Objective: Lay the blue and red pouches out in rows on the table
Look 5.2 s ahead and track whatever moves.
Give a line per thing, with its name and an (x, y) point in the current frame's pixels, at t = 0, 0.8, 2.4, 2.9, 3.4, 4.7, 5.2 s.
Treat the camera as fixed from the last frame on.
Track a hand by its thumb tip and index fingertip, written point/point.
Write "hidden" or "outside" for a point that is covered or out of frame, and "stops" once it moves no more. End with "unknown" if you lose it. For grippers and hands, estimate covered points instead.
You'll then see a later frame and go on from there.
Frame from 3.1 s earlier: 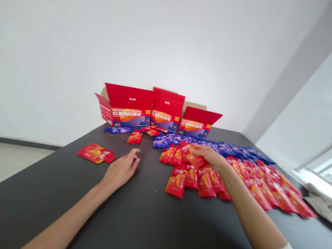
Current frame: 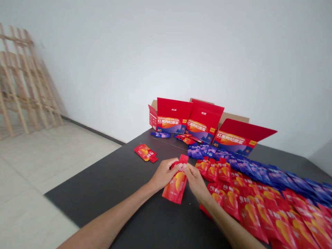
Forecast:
red pouch: (176, 182) (184, 178) (323, 186) outside hidden hidden hidden
red pouch: (188, 141) (188, 141) (188, 141) (188, 141) (188, 141) (187, 141) (183, 167)
left hand: (183, 164)/(181, 171) (189, 176)/(189, 164) unknown
right hand: (184, 165)/(181, 172) (190, 162)/(188, 174) (321, 174)/(313, 172) outside outside (186, 138)/(189, 139) (184, 167)/(183, 160)

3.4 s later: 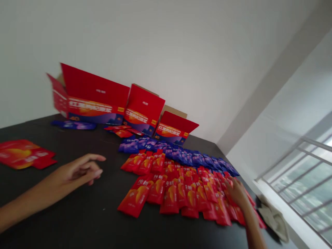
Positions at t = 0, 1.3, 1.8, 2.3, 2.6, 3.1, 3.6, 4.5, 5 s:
red pouch: (123, 133) (121, 136) (90, 171) (83, 201) (78, 212) (86, 211) (91, 202) (87, 190) (172, 177)
left hand: (104, 169)/(106, 161) (80, 166)/(87, 154) (87, 161)/(102, 156) (99, 173)/(106, 180) (102, 183)/(105, 189) (104, 187)/(103, 195) (102, 178)/(107, 181) (95, 169)/(95, 176) (92, 162)/(95, 157)
right hand: (228, 182)/(228, 178) (120, 133)/(124, 134) (92, 171)/(99, 161) (99, 177)/(101, 186) (104, 174)/(101, 185) (102, 173)/(106, 187) (102, 174)/(104, 185) (90, 182)/(88, 190) (170, 171)/(171, 179)

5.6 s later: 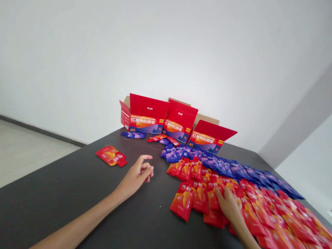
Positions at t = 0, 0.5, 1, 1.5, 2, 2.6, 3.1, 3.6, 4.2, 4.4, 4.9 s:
red pouch: (111, 156) (111, 156) (117, 160) (134, 169) (158, 188) (156, 186) (153, 189) (151, 204) (219, 188) (228, 193) (243, 200)
left hand: (154, 166)/(154, 160) (133, 151)/(132, 145) (105, 144)/(100, 139) (146, 162)/(151, 156) (164, 181)/(163, 184) (158, 174)/(157, 184) (155, 172)/(155, 183) (161, 178)/(159, 188) (161, 175)/(161, 179) (163, 176)/(162, 173) (156, 168)/(157, 165)
right hand: (218, 191)/(221, 192) (185, 169)/(185, 171) (115, 166)/(126, 154) (144, 168)/(141, 168) (166, 176)/(170, 180) (163, 181)/(163, 195) (151, 193)/(153, 203) (161, 184)/(158, 193) (217, 170)/(215, 176) unknown

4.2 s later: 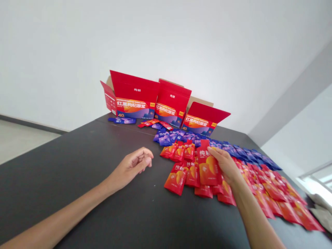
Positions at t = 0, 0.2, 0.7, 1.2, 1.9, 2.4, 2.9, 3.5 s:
red pouch: (209, 166) (218, 170) (229, 174) hidden hidden hidden hidden hidden
red pouch: (148, 123) (148, 123) (148, 123) (148, 123) (149, 121) (143, 154) (141, 167) (141, 177)
left hand: (150, 158)/(151, 161) (153, 158)/(153, 156) (146, 151)/(147, 149) (129, 143)/(132, 138) (129, 141)/(133, 136) (144, 151)/(150, 144) (145, 152)/(147, 158) (151, 161)/(150, 167)

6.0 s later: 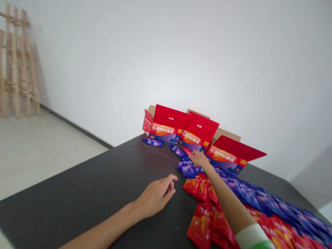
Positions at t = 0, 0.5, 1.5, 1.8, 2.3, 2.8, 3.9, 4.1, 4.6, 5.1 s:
red pouch: (188, 152) (189, 150) (185, 216) (183, 239) (176, 241) (170, 240) (228, 205) stops
blue pouch: hidden hidden hidden hidden hidden (189, 170) (189, 170) (189, 170) (189, 170) (187, 180)
left hand: (174, 190)/(179, 183) (171, 184)/(176, 176) (183, 195)/(179, 201) (188, 209)/(180, 215) (189, 209)/(177, 215) (184, 203)/(170, 215) (177, 185)/(179, 177) (168, 173)/(171, 165) (161, 171)/(165, 163) (161, 170)/(165, 162)
right hand: (191, 150)/(192, 149) (190, 142)/(191, 142) (193, 225)/(202, 235) (187, 212)/(191, 229) (184, 215)/(187, 231) (178, 225)/(177, 238) (229, 200)/(238, 211) (228, 194)/(233, 197) (178, 153)/(181, 150) (179, 150)/(181, 151)

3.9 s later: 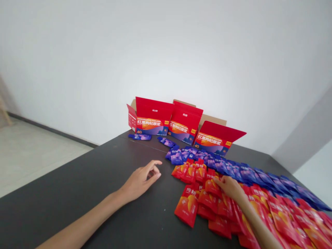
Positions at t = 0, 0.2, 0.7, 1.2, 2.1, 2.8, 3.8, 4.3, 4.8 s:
blue pouch: (167, 142) (167, 142) (165, 142) (169, 143) (149, 180) (153, 191) (228, 182) (229, 193) (227, 188)
blue pouch: (176, 158) (176, 158) (176, 158) (176, 168) hidden hidden (163, 174) stops
left hand: (160, 173)/(163, 166) (151, 164)/(155, 156) (145, 164)/(150, 155) (145, 162)/(148, 155) (152, 163)/(159, 165) (160, 176)/(159, 180) (158, 169)/(159, 168) (160, 170)/(160, 166) (161, 171)/(162, 166)
right hand: (216, 179)/(223, 187) (214, 174)/(219, 176) (166, 144)/(170, 141) (167, 142)/(169, 142) (154, 167)/(152, 169) (158, 162)/(162, 171) (222, 165)/(221, 173) (222, 180)/(230, 186) (225, 178)/(231, 186)

